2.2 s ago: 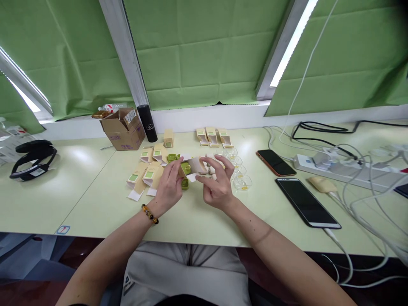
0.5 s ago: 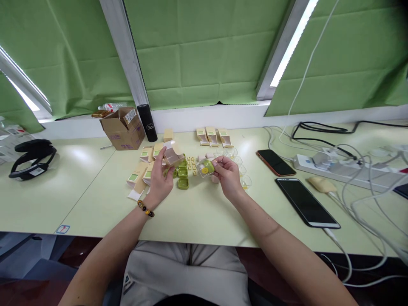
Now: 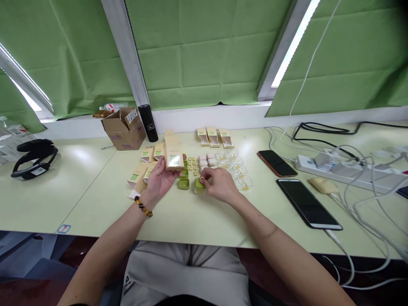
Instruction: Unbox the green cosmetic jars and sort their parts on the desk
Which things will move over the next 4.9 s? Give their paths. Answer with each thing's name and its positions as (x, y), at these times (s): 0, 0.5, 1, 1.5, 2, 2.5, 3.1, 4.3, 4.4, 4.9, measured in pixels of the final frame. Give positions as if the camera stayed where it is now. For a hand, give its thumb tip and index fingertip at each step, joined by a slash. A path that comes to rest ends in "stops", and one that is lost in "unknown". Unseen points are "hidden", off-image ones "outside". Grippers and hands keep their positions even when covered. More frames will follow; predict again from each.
beige carton with green label: (173, 155) (176, 160) (193, 167) (195, 165) (194, 164) (194, 163) (195, 166) (200, 163) (198, 164) (190, 178)
left hand: (166, 158)/(175, 153) (171, 161)/(182, 157) (179, 167)/(184, 161) (189, 177)/(184, 160) (189, 177)/(183, 161) (190, 180)/(184, 163) (188, 176)/(186, 166) (189, 175)/(187, 168) (190, 175)/(188, 171) (177, 174)/(175, 172)
right hand: (204, 180)/(203, 181) (200, 179)/(201, 179) (198, 173)/(194, 167) (200, 170)/(199, 164) (196, 172)/(197, 164) (199, 169)/(198, 164) (199, 169)/(196, 166) (203, 166)/(204, 168) (200, 168)/(202, 168) (202, 175)/(202, 162)

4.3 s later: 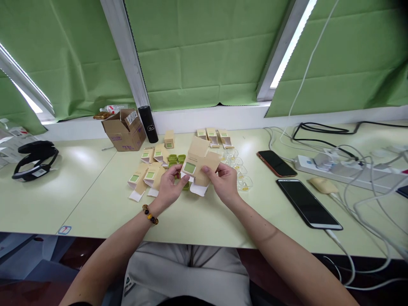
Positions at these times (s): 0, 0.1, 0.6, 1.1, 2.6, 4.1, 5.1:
beige carton with green label: (200, 164) (198, 165) (190, 179) (176, 143) (192, 137) stops
clear plastic cover with yellow sticker: (201, 188) (201, 188) (201, 188) (201, 188) (201, 188) (197, 175) (198, 171)
green hinged jar shell: (201, 186) (201, 186) (201, 186) (201, 186) (201, 186) (196, 173) (201, 169)
left hand: (189, 175)/(187, 168) (190, 176)/(188, 172) (178, 174)/(175, 173) (172, 153)/(168, 153) (194, 140)/(190, 133) (192, 174)/(187, 171) (198, 180)/(191, 165)
right hand: (203, 166)/(204, 169) (200, 169)/(202, 169) (202, 175)/(202, 162) (201, 175)/(198, 169) (210, 168)/(206, 164) (190, 183)/(199, 166) (200, 179)/(198, 165)

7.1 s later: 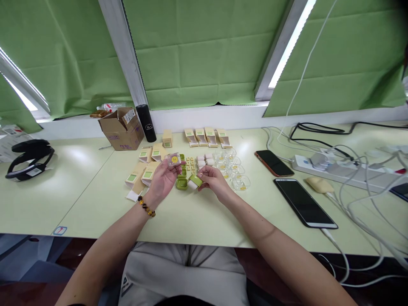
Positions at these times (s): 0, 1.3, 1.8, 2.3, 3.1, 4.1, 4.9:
clear plastic cover with yellow sticker: (175, 160) (197, 190) (196, 189) (197, 189) (226, 189) (226, 184) (226, 184)
green hinged jar shell: (196, 180) (208, 167) (184, 168) (175, 161) (174, 163) (180, 165) (189, 168)
white inner jar: (193, 184) (202, 168) hidden hidden (175, 167) (181, 171) (195, 170)
left hand: (167, 158)/(177, 157) (198, 194)/(196, 171) (190, 174)/(185, 160) (175, 162)/(175, 157) (169, 159)/(175, 163) (173, 162)/(188, 162) (184, 173)/(177, 159)
right hand: (193, 174)/(200, 177) (210, 163)/(213, 166) (195, 172)/(196, 172) (209, 192)/(206, 195) (238, 185)/(234, 190) (184, 175)/(184, 160) (195, 177)/(194, 163)

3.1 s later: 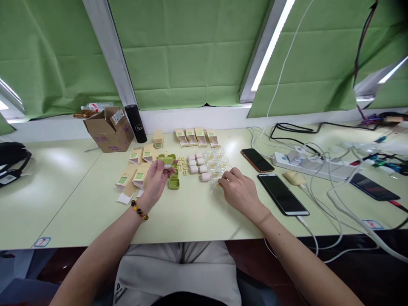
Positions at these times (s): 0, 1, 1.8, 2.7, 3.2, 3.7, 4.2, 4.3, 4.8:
green hinged jar shell: (166, 163) (172, 166) (181, 168) (175, 172) (174, 174) (176, 172) (176, 169) (176, 169) (167, 163)
white inner jar: (167, 167) (173, 172) (187, 170) (181, 171) (181, 173) (184, 171) (191, 164) (193, 161) (201, 156)
left hand: (161, 160)/(167, 164) (165, 163)/(180, 162) (177, 173)/(169, 160) (179, 175)/(181, 165) (175, 174)/(179, 167) (181, 178)/(182, 163) (178, 173)/(176, 162) (178, 172)/(175, 161) (171, 166)/(166, 157)
right hand: (227, 183)/(223, 187) (176, 175)/(176, 161) (187, 177)/(186, 163) (184, 176)/(179, 166) (182, 175)/(178, 167) (185, 175)/(181, 164) (190, 166)/(191, 159) (195, 160)/(194, 156) (205, 154)/(201, 155)

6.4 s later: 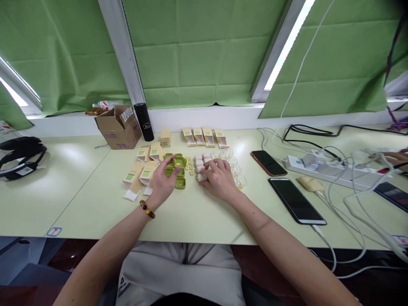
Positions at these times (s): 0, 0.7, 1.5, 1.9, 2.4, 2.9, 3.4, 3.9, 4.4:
green hinged jar shell: (175, 164) (179, 163) (186, 171) (189, 174) (191, 169) (191, 171) (190, 172) (189, 170) (184, 171)
small yellow loop clip: hidden hidden (188, 176) (181, 172) (184, 169) (183, 170) (183, 172) (184, 170) hidden
left hand: (179, 167)/(175, 156) (182, 169)/(176, 157) (180, 170)/(181, 179) (184, 170)/(183, 188) (186, 174)/(185, 167) (184, 172)/(183, 171) (185, 173)/(183, 173) (186, 174)/(183, 162) (188, 176)/(184, 162)
right hand: (202, 180)/(202, 175) (194, 168)/(191, 157) (186, 178)/(187, 160) (183, 182)/(186, 163) (187, 177)/(190, 162) (187, 178)/(189, 164) (187, 179)/(187, 165) (188, 177)/(189, 159) (192, 176)/(190, 167)

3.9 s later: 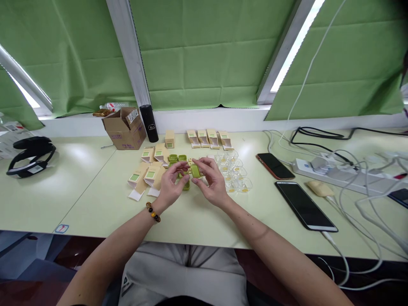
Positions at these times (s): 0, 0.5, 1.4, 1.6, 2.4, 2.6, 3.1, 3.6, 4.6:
green hinged jar shell: (194, 171) (189, 172) (191, 175) (191, 176) (190, 175) (188, 172) (179, 162) (176, 160) (172, 183)
small yellow loop clip: (189, 172) hidden hidden (194, 176) (193, 175) (193, 174) (199, 164) (200, 164) hidden
left hand: (191, 175)/(187, 164) (193, 178)/(189, 164) (192, 179)/(193, 172) (192, 179)/(192, 171) (193, 178)/(190, 170) (190, 176)/(187, 167) (181, 164)/(178, 160) (168, 157)/(177, 162) (171, 184)/(170, 191)
right hand: (193, 178)/(194, 160) (197, 177)/(195, 168) (200, 174)/(195, 177) (200, 174)/(196, 179) (198, 177)/(195, 181) (198, 178)/(193, 181) (208, 168)/(205, 171) (205, 166)/(203, 168) (194, 173)/(193, 177)

